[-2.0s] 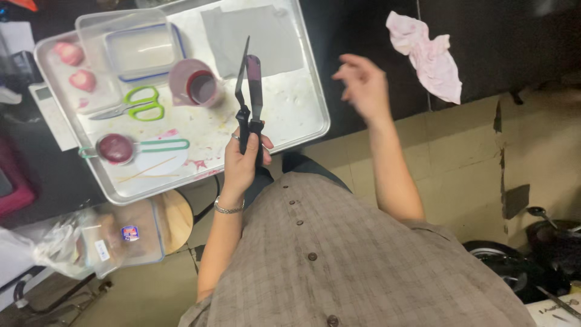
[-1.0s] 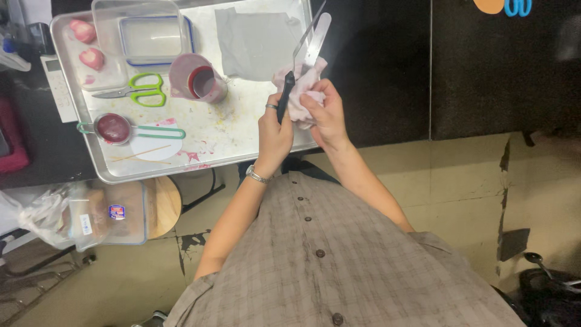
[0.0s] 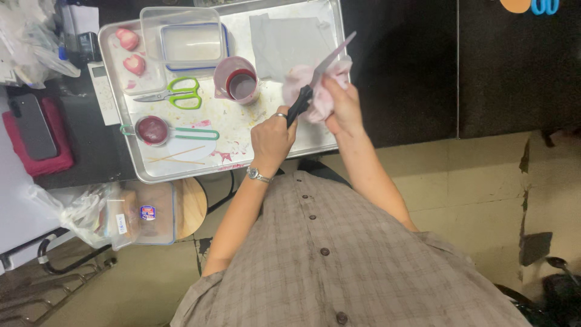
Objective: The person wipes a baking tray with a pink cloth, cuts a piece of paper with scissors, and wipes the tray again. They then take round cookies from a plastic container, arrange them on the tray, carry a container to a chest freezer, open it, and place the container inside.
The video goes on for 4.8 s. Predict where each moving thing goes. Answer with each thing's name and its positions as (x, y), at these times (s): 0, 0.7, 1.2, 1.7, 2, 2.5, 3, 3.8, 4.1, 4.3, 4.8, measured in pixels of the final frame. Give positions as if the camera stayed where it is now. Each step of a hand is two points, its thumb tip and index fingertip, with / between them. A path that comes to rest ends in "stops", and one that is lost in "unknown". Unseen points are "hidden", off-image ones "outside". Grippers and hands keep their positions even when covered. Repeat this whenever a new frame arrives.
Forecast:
black-handled tapered offset spatula: (313, 82) (276, 74) (317, 69) (320, 82) (304, 100) (320, 117) (325, 115) (320, 99) (319, 111) (323, 116) (314, 119)
black-handled round-tipped offset spatula: (316, 85) (305, 97) (347, 62) (325, 117) (322, 130) (347, 167) (348, 147) (341, 133) (344, 142) (345, 146) (330, 124)
pink cloth: (316, 88) (342, 74) (340, 84) (367, 72) (423, 44) (335, 93) (354, 83) (338, 93) (322, 105) (340, 89) (339, 89)
left hand: (296, 117)/(288, 113) (277, 115)/(292, 116) (309, 111)/(315, 119) (308, 123)/(317, 137) (295, 140)/(305, 144) (322, 145)/(312, 166) (319, 139)/(312, 155) (313, 128)/(309, 146) (316, 133)/(310, 149) (317, 140)/(308, 158) (309, 126)/(318, 137)
right hand: (323, 81)/(317, 72) (365, 63)/(363, 40) (326, 91)/(339, 65) (359, 71)/(377, 51) (439, 42)/(436, 24) (329, 95)/(338, 76) (342, 84)/(366, 57) (351, 83)/(337, 72) (323, 100)/(322, 86) (332, 89)/(342, 68) (325, 95)/(338, 68)

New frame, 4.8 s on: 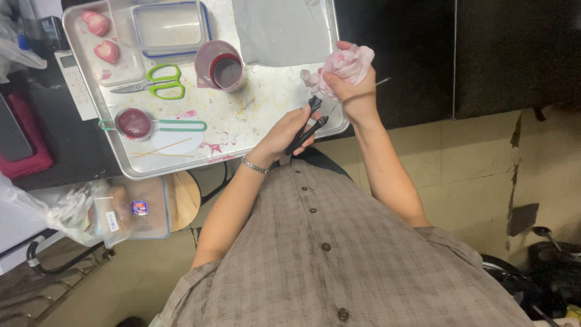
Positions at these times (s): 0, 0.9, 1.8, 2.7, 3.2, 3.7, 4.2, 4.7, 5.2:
black-handled tapered offset spatula: (315, 103) (337, 86) (365, 42) stops
black-handled round-tipped offset spatula: (333, 108) (344, 85) (387, 49) stops
pink cloth: (341, 69) (403, 73) (381, 94) (259, 128) (263, 121) (263, 121) (255, 120) (232, 131) (171, 135)
small green-handled strainer: (141, 124) (141, 124) (141, 124) (109, 131) (222, 32) outside outside hidden hidden
pair of wooden skewers: (163, 149) (163, 149) (163, 149) (163, 149) (163, 149) (163, 149) (163, 149) (140, 165) (14, 198)
left hand: (310, 111)/(321, 123) (333, 117)/(333, 113) (218, 122)/(220, 120) (142, 134)/(142, 130) (236, 131)/(214, 100) (191, 151)/(189, 140) (146, 169)/(141, 162) (125, 164)/(128, 160) (138, 138)/(117, 133)
right hand: (327, 76)/(339, 45) (433, 69)/(426, 55) (389, 95)/(383, 77) (261, 142)/(261, 113) (271, 105)/(262, 105) outside (266, 130)/(262, 107) (248, 142)/(225, 119) (184, 139)/(171, 124)

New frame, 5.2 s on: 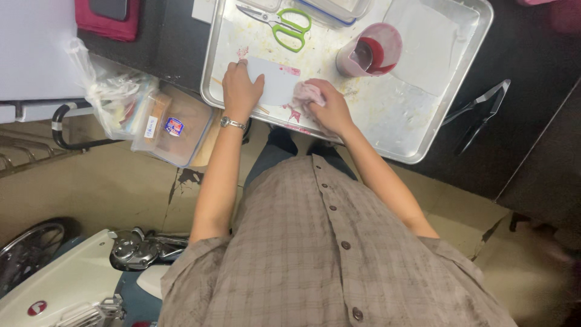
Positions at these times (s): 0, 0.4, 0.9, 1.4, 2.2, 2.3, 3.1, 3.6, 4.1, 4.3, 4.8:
pink cloth: (309, 95) (303, 90) (340, 113) stops
white plastic dough scraper: (274, 82) (272, 84) (314, 80) (272, 47) (223, 55) (223, 67) (310, 91) (303, 94) (276, 86) (264, 81) (301, 70)
pair of wooden skewers: (238, 95) (238, 95) (238, 95) (220, 105) (196, 87) (166, 76) (167, 57) (169, 57) (171, 57) (170, 56) (188, 53)
left hand: (262, 77)/(245, 60) (260, 77)/(255, 68) (292, 105)/(288, 92) (224, 95)/(226, 98) (210, 96)/(212, 93) (193, 89)/(191, 86) (187, 67)/(184, 66) (186, 66)/(184, 66) (183, 64)/(182, 65) (181, 64)/(180, 65) (193, 62)/(190, 60)
right hand: (312, 105)/(308, 84) (302, 100)/(301, 76) (306, 97)/(311, 84) (271, 51)/(270, 39) (231, 54)/(222, 48) (230, 68)/(221, 62) (302, 101)/(305, 89) (294, 108)/(301, 87) (267, 98)/(272, 83) (254, 92)/(258, 79) (276, 83)/(282, 63)

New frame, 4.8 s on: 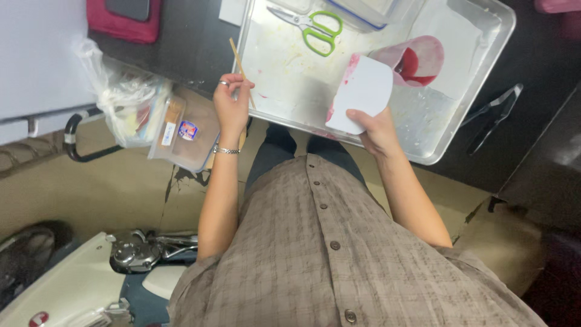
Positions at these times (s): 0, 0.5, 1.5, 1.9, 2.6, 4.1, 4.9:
white plastic dough scraper: (361, 93) outside outside outside outside (437, 143) (380, 141)
pair of wooden skewers: (241, 73) (241, 60) (280, 73) (278, 77) stops
clear plastic lid with two pink heart-shaped sweets: outside outside outside outside outside (334, 62) (274, 72)
left hand: (246, 83)/(242, 80) (266, 77)/(260, 76) (325, 89)/(321, 89) (334, 39)/(330, 33) outside (349, 118)/(339, 85) (290, 123)/(269, 96)
right hand: (349, 112)/(352, 89) outside outside outside outside (454, 143)/(433, 138) (389, 147)/(383, 130)

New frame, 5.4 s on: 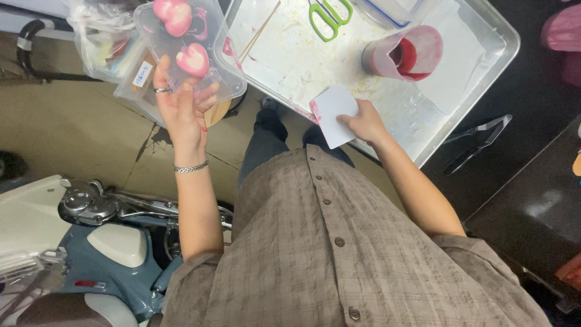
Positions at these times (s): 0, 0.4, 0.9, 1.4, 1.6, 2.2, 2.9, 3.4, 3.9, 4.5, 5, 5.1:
white plastic dough scraper: (335, 115) (312, 112) (339, 126) (335, 118) (323, 114) (299, 82) (303, 92) (267, 67) (283, 66) (298, 73) (322, 59) (311, 67)
clear plastic lid with two pink heart-shaped sweets: (189, 50) (187, 59) (190, 56) (188, 62) (187, 61) (176, 68) (173, 72) (164, 76) (180, 68) (239, 50) (216, 31) (226, 34)
left hand: (188, 82)/(165, 58) (187, 91)/(163, 70) (191, 88)/(166, 67) (189, 92)/(164, 72) (188, 94)/(164, 75) (179, 101)/(156, 84) (175, 102)/(151, 86) (168, 107)/(144, 92) (181, 98)/(161, 81) (224, 83)/(211, 54) (208, 70)/(186, 42) (215, 71)/(197, 43)
right hand: (339, 118)/(341, 109) (316, 114)/(321, 106) (343, 131)/(340, 117) (338, 119)/(336, 109) (327, 116)/(327, 109) (313, 79)/(300, 69) (308, 88)/(303, 81) (282, 63)/(275, 52) (289, 74)/(285, 67) (314, 86)/(294, 81) (336, 75)/(323, 56) (325, 76)/(318, 64)

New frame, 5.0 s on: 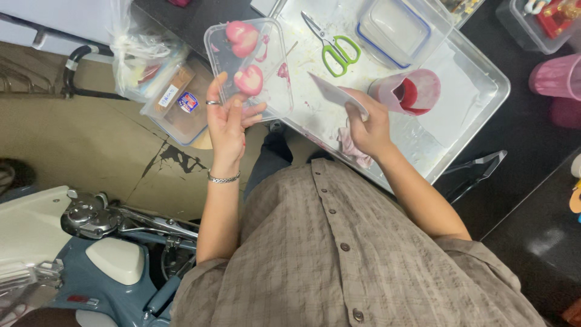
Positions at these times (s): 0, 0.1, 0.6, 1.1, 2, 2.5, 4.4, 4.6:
white plastic dough scraper: (338, 96) (328, 102) (321, 114) (343, 124) (363, 130) (351, 115) hidden hidden
pair of wooden skewers: (288, 77) (288, 77) (288, 77) (288, 77) (288, 77) (293, 54) (376, 112) (374, 96)
clear plastic lid with two pink heart-shaped sweets: (249, 69) (256, 71) (259, 73) (254, 52) outside outside stops
left hand: (240, 100)/(223, 76) (245, 101)/(232, 77) (248, 101)/(235, 78) (246, 76)/(236, 52) outside (284, 65)/(278, 58) (353, 116)/(349, 114) (347, 101)/(343, 99)
right hand: (349, 110)/(339, 94) (340, 110)/(334, 100) (342, 121)/(324, 108) (353, 130)/(356, 119) (376, 141)/(378, 132) (367, 126)/(365, 120) unknown

